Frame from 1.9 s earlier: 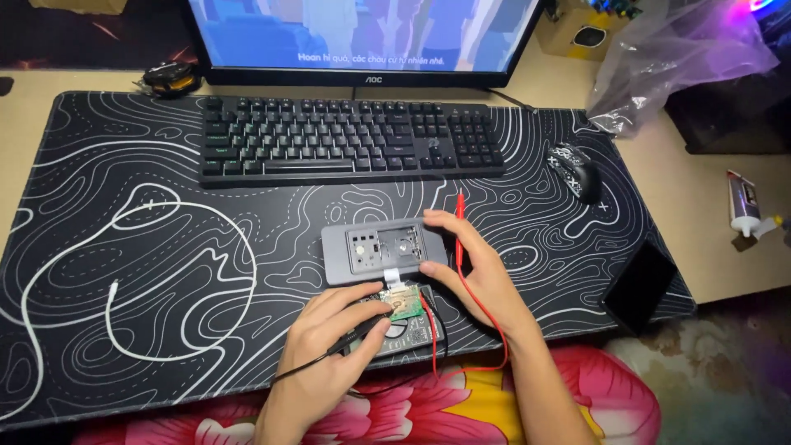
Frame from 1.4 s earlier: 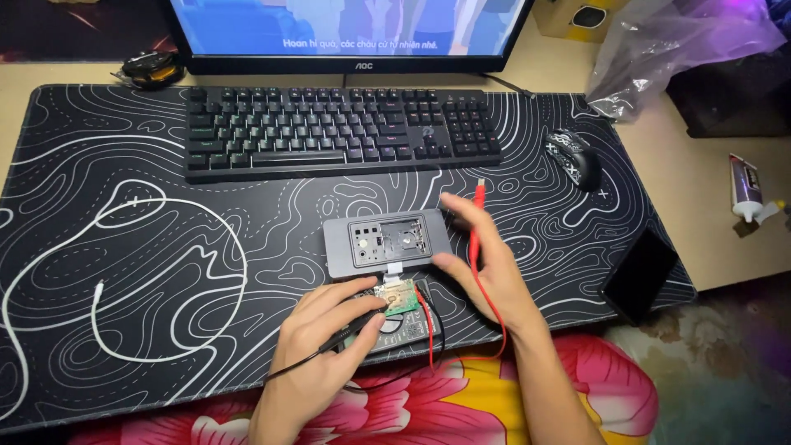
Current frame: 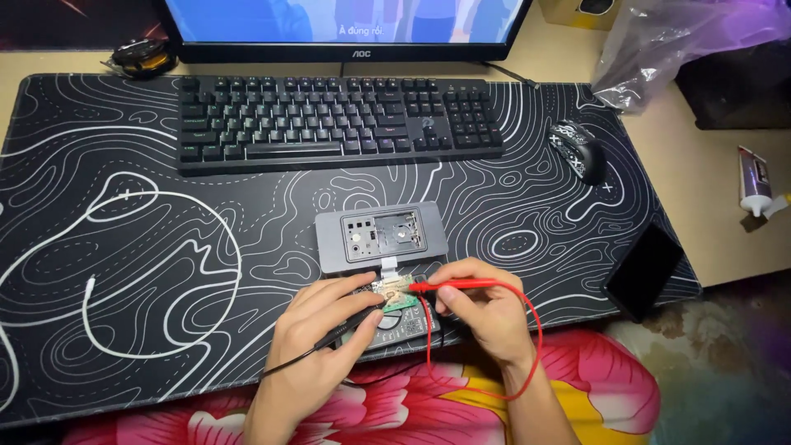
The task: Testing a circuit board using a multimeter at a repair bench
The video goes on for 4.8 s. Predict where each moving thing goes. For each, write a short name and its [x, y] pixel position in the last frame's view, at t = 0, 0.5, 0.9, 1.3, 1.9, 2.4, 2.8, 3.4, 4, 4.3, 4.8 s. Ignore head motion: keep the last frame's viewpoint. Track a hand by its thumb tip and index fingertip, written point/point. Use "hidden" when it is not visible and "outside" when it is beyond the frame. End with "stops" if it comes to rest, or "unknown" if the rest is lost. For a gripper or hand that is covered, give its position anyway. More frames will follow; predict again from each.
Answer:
right hand: [438, 288]/[432, 284] [418, 298]/[413, 295] [415, 301]/[409, 296] [417, 296]/[411, 290] [415, 301]/[410, 295] [420, 294]/[416, 288] [422, 289]/[416, 282] [421, 284]/[416, 282] [422, 284]/[418, 281] [426, 282]/[419, 281] [425, 290]/[424, 285]

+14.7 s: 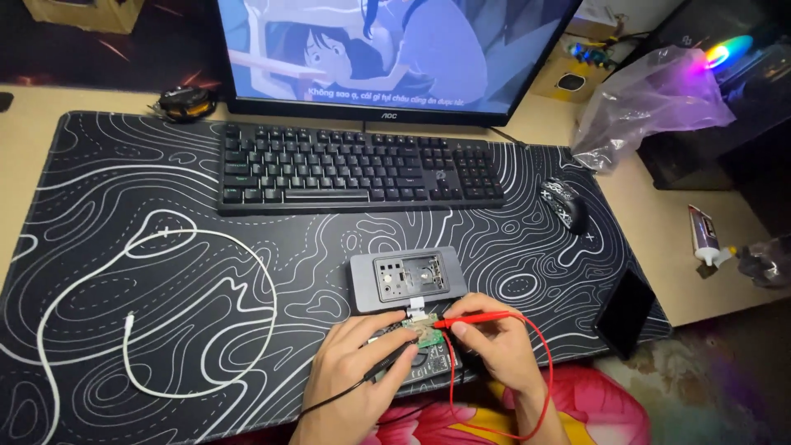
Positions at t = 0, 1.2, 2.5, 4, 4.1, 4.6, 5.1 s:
red multimeter probe: [471, 319] [495, 341] [504, 314] [493, 315] [495, 313] [499, 312] [502, 311]

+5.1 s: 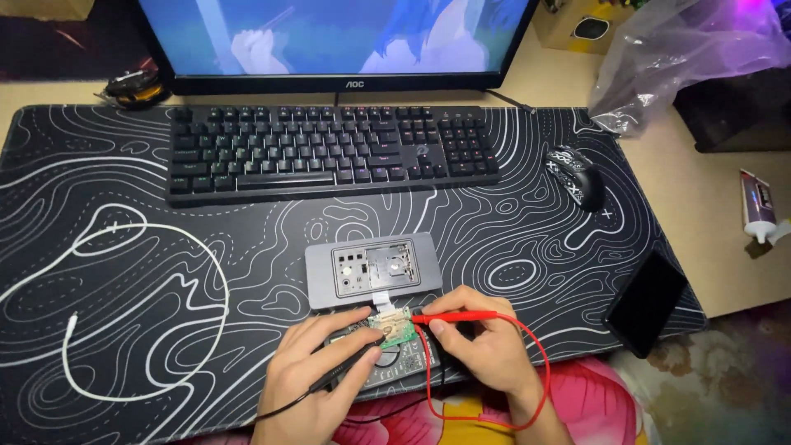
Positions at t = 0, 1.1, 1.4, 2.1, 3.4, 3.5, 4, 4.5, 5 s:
red multimeter probe: [456, 316] [440, 316] [443, 314] [437, 318] [472, 357] stops
black smartphone: [646, 303] [646, 303] [646, 303] [646, 303] [646, 303] [627, 289] [626, 299] [517, 262] [513, 268]
right hand: [432, 321]/[427, 313] [417, 323]/[408, 314] [420, 320]/[414, 313] [417, 324]/[405, 314] [546, 282]/[522, 246] [605, 283]/[636, 255] [602, 333]/[642, 296] [506, 303]/[538, 246] [532, 296]/[541, 249]

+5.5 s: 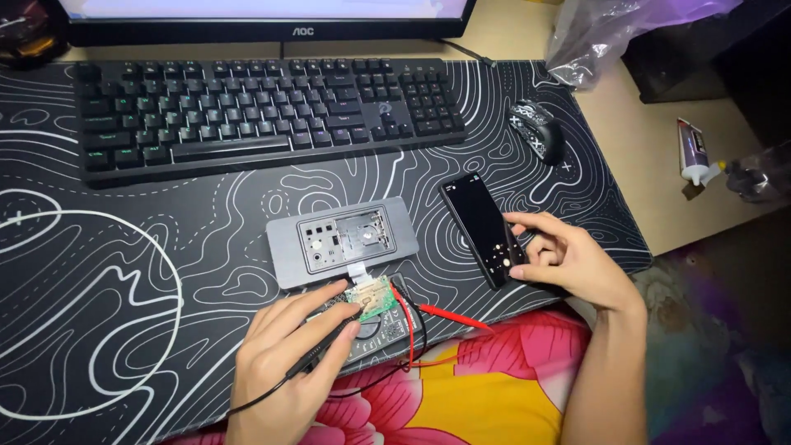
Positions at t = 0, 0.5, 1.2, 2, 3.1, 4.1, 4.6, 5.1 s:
red multimeter probe: [452, 316] [452, 316] [452, 316] [452, 316] [452, 316] [439, 292] [598, 261] [601, 265]
right hand: [514, 276]/[503, 216] [494, 248]/[492, 205] [509, 188]/[497, 179] [505, 223]/[478, 207] [457, 329]/[457, 299] [419, 300]/[419, 284] [593, 264]/[591, 244] [590, 267]/[596, 243]

